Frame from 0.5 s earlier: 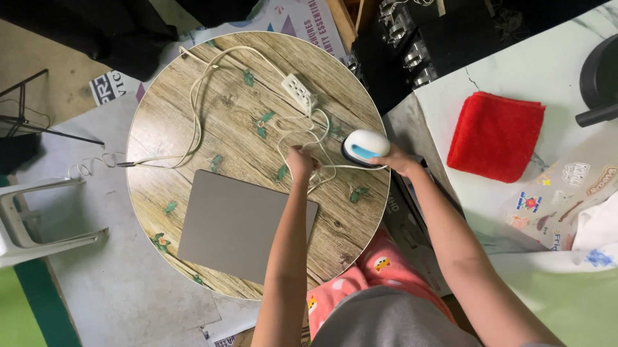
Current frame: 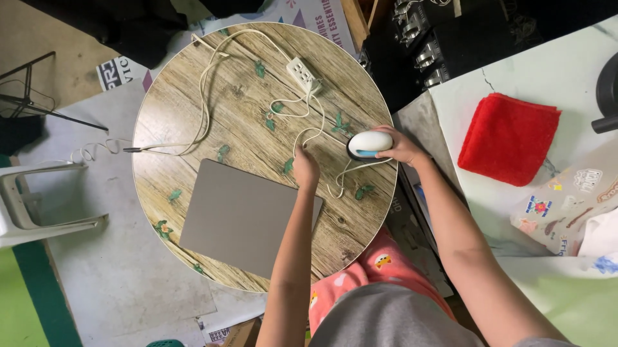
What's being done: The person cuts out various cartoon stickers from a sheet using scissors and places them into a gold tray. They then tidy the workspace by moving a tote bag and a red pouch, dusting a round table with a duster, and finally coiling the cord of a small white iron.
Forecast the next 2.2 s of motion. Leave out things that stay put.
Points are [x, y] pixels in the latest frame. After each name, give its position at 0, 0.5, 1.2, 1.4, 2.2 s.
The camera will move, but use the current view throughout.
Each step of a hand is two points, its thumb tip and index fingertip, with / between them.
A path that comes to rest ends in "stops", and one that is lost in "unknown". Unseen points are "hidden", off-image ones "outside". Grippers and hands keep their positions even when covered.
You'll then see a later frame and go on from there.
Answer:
small white and blue iron: [370, 146] [363, 159] [368, 153] stops
white iron power cord: [317, 149] [329, 174] [333, 167] stops
gray rectangular mat: [247, 219] [247, 219] [258, 225] [259, 216] [272, 205]
left hand: [306, 152]/[302, 146] [322, 181]/[308, 169] [285, 219]/[284, 208] [259, 228]/[254, 217] [217, 232]/[202, 224]
right hand: [374, 160]/[370, 131] [375, 169]/[359, 143] [330, 208]/[325, 194] [308, 228]/[319, 209] [319, 220]/[325, 215]

